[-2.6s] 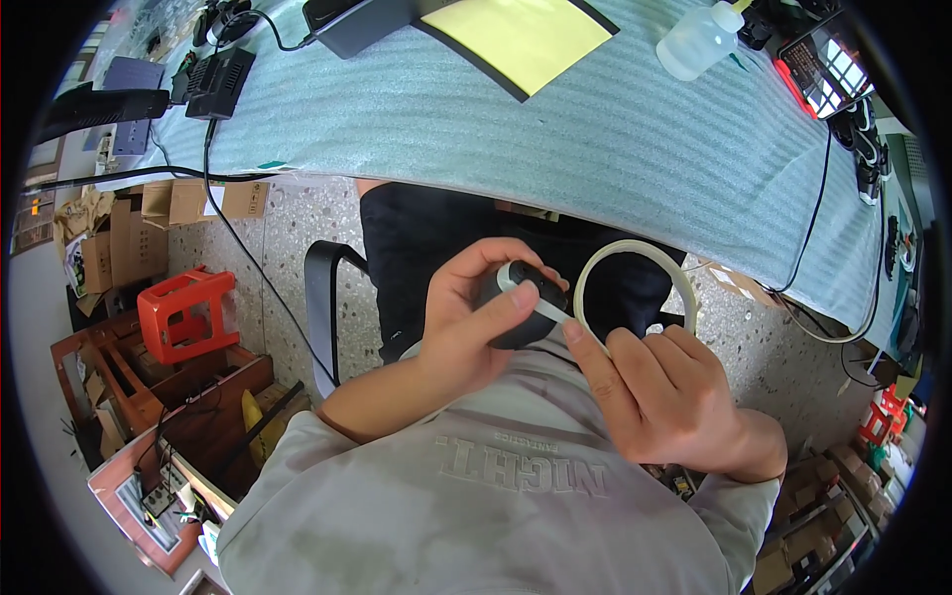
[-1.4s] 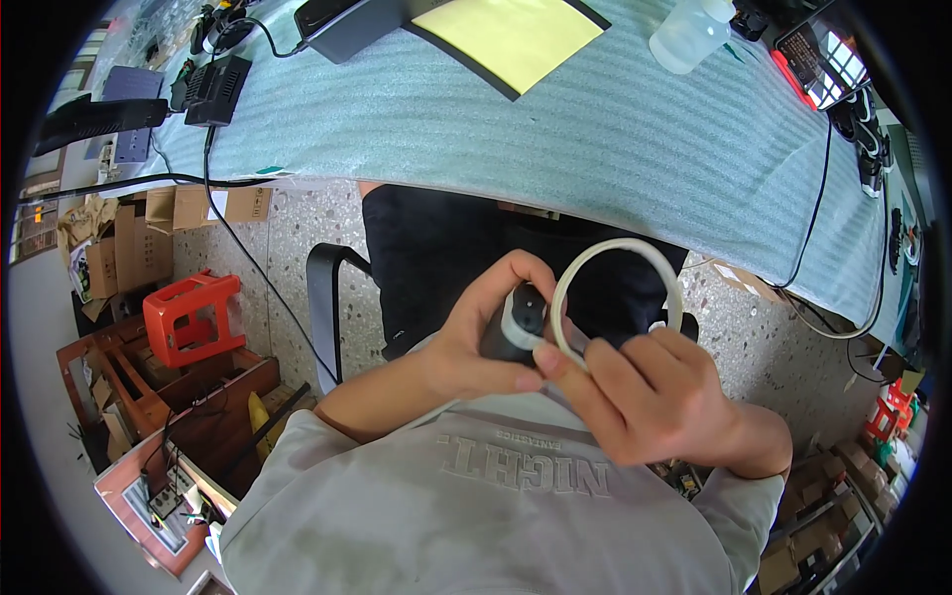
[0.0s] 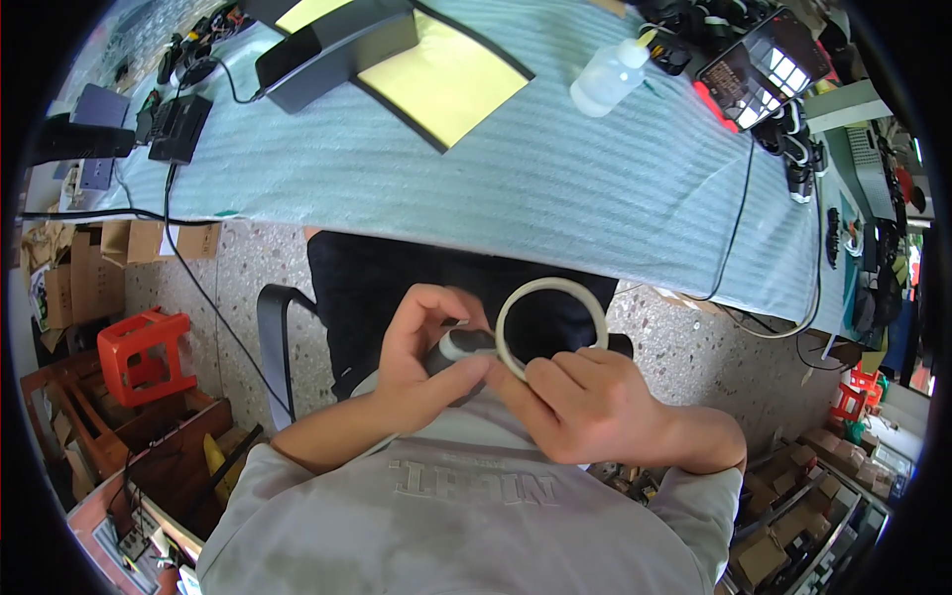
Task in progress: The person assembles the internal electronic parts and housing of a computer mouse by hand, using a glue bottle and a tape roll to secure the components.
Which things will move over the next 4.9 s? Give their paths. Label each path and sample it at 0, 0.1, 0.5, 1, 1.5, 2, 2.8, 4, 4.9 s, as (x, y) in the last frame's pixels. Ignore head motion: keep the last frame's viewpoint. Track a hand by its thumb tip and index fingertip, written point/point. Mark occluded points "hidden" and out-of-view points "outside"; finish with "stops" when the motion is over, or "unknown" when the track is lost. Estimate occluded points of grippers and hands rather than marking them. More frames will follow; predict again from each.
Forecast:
white tape roll: (552, 332) (551, 341) (566, 359) (719, 239) (703, 184) stops
black mouse wrapped with white tape: (460, 358) (457, 359) (449, 384) (257, 250) (516, 345) (530, 356) (494, 338) (436, 379) hidden
left hand: (479, 367)/(461, 315) (478, 368)/(449, 318) (448, 371)/(420, 318) (201, 238)/(220, 204) (556, 378)/(546, 301) (541, 372)/(554, 317) (540, 345)/(501, 288) (456, 424)/(452, 341) outside
right hand: (535, 385)/(500, 359) (537, 392)/(499, 364) (535, 409)/(494, 389) (663, 295)/(649, 226) (542, 363)/(592, 343) (522, 365)/(563, 347) (471, 353)/(529, 308) (469, 425)/(523, 377) (750, 192)/(745, 207)

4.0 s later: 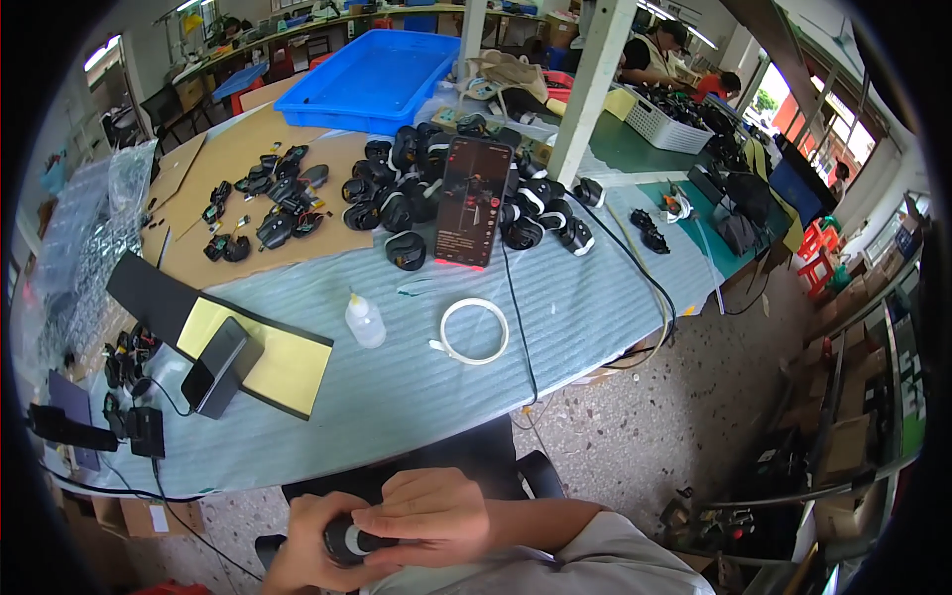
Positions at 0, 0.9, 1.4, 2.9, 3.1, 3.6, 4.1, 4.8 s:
open black mouse housing with wired circuit board: (277, 228) (277, 228) (266, 214) (391, 517) (374, 524) (392, 515) (379, 528) (396, 512)
left hand: (400, 569)/(367, 522) (347, 126)/(338, 104) (290, 235)/(274, 209) (362, 537)/(357, 510) (347, 535)/(339, 506) (416, 517)/(400, 503) (391, 534)/(395, 503) (284, 492)/(346, 485)
right hand: (376, 557)/(364, 518) (531, 292)/(537, 304) (523, 299)/(531, 306) (399, 524)/(386, 496) (386, 532)/(372, 503) (387, 500)/(392, 486) (377, 534)/(391, 524) (389, 510)/(396, 504)

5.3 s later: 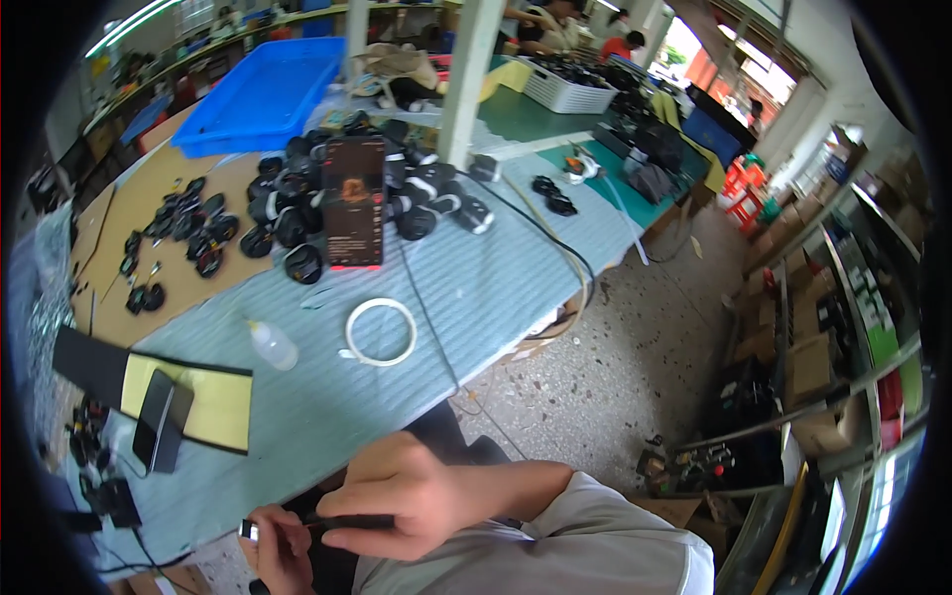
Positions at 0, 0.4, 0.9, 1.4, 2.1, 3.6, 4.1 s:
open black mouse housing with wired circuit board: (345, 524) (398, 486) (354, 535) (360, 534) (315, 521) (383, 528) (353, 536)
left hand: (255, 515)/(279, 522) (312, 528)/(313, 518) (395, 544)/(330, 500) (349, 525)/(374, 524) (276, 533)/(323, 483) (370, 574)/(325, 542) (359, 530)/(337, 494)
right hand: (338, 530)/(329, 507) (408, 464)/(401, 440) (341, 529)/(330, 509) (365, 538)/(335, 510) (367, 534)/(351, 512) (372, 506)/(366, 494) (377, 537)/(349, 536)

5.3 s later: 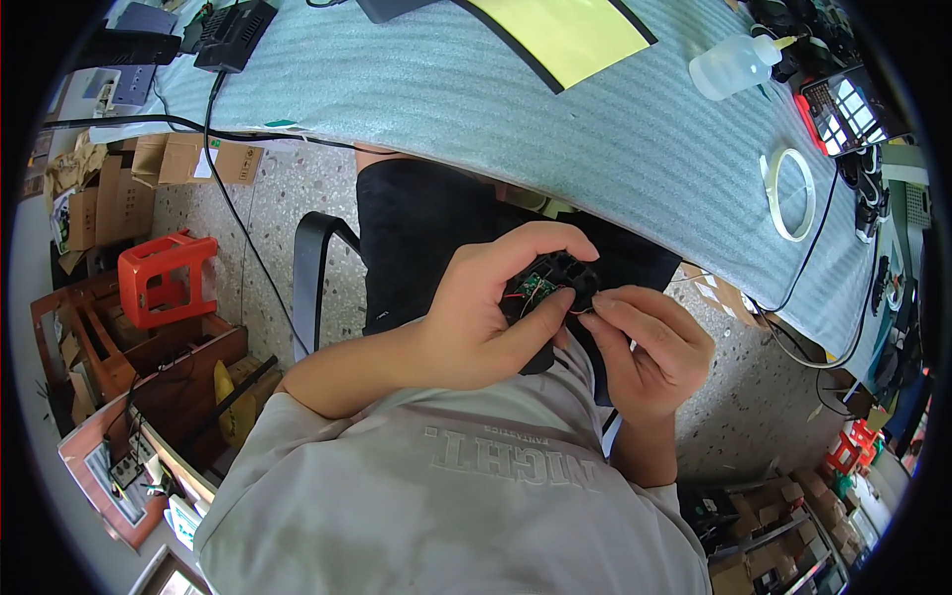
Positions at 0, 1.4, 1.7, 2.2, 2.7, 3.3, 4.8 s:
open black mouse housing with wired circuit board: (547, 295) (594, 305) (597, 300) (591, 294) (592, 314) (545, 325) (570, 294)
left hand: (559, 293)/(588, 255) (590, 299)/(625, 268) (591, 294)/(633, 259) (583, 297)/(619, 265) (565, 338)/(609, 306) (570, 296)/(582, 294) (576, 243)/(596, 262)
right hand: (588, 315)/(604, 301) (610, 309)/(629, 289) (619, 301)/(638, 291) (607, 294)/(623, 280) (585, 316)/(605, 279) (579, 332)/(590, 285) (559, 317)/(600, 252)

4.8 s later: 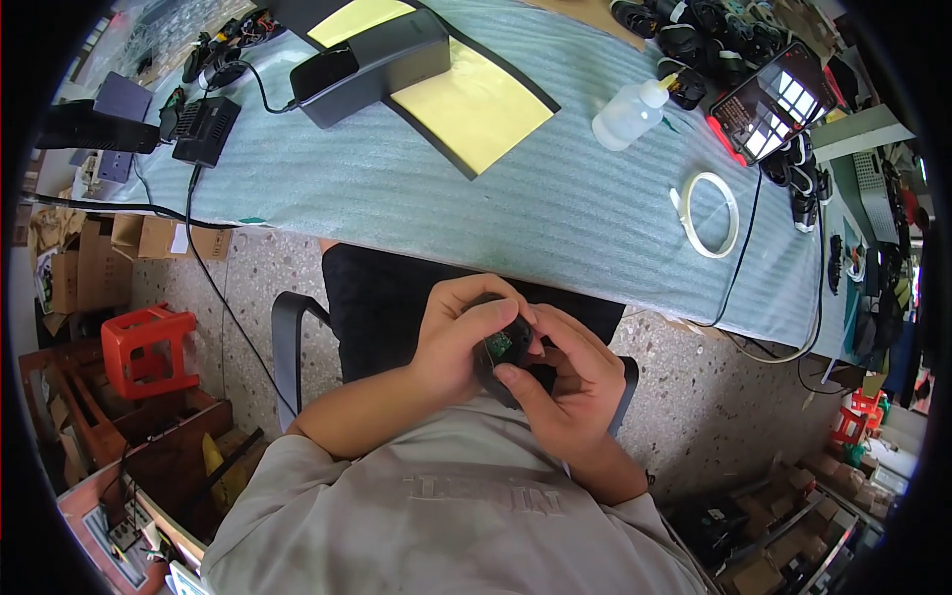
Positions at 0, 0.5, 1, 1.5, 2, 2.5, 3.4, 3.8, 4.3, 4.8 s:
open black mouse housing with wired circuit board: (506, 348) (511, 346) (516, 337) (524, 341) (525, 365) (502, 341) (488, 361) (507, 366) (514, 360) (518, 363)
left hand: (503, 305)/(524, 318) (508, 294)/(533, 313) (507, 287)/(543, 296) (495, 335)/(511, 290) (498, 370)/(522, 313) (459, 385)/(501, 287) (502, 376)/(493, 326) (499, 356)/(518, 330) (498, 360)/(522, 323) (499, 357)/(528, 323)
right hand: (502, 368)/(527, 308) (512, 363)/(534, 301) (531, 349)/(547, 294) (525, 376)/(579, 319) (531, 399)/(545, 351) (534, 369)/(563, 315) (564, 373)/(562, 337) (524, 391)/(523, 380) (548, 366)/(550, 353) (532, 354)/(550, 349)

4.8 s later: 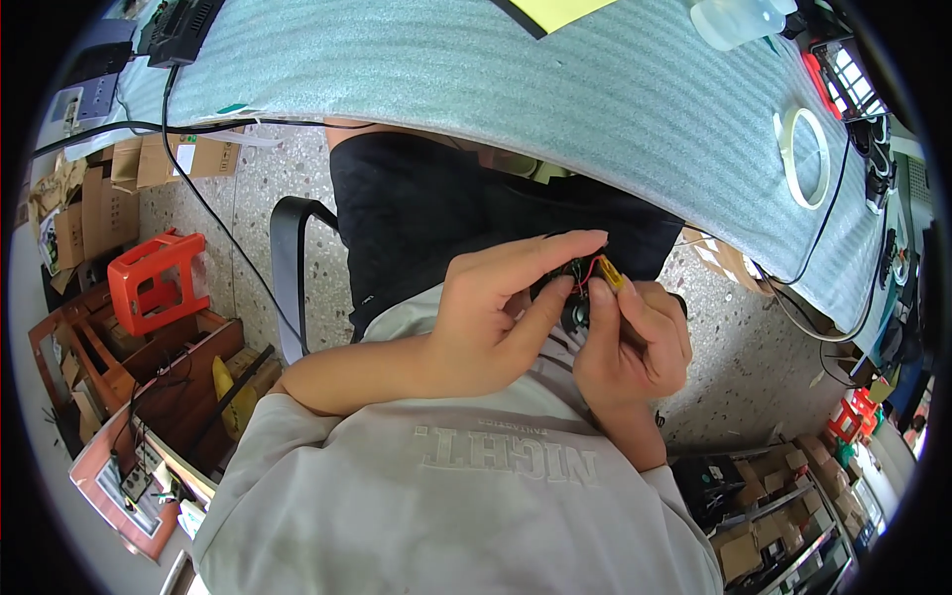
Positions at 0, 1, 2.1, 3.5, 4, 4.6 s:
clear glue bottle with yellow nozzle: (736, 18) (736, 18) (736, 18) (737, 265) (584, 330) (565, 343)
open black mouse housing with wired circuit board: (568, 290) (527, 243) (509, 276) (440, 225) (412, 237) (415, 240)
left hand: (544, 280)/(585, 240) (538, 240)/(524, 197) (548, 260)/(547, 249) (443, 171)/(426, 157) (446, 210)/(412, 177) (447, 217)/(412, 184)
right hand: (587, 281)/(614, 278) (538, 267)/(565, 247) (563, 278)/(573, 264) (682, 309)/(737, 209) (553, 350)/(599, 256) (548, 363)/(587, 283)

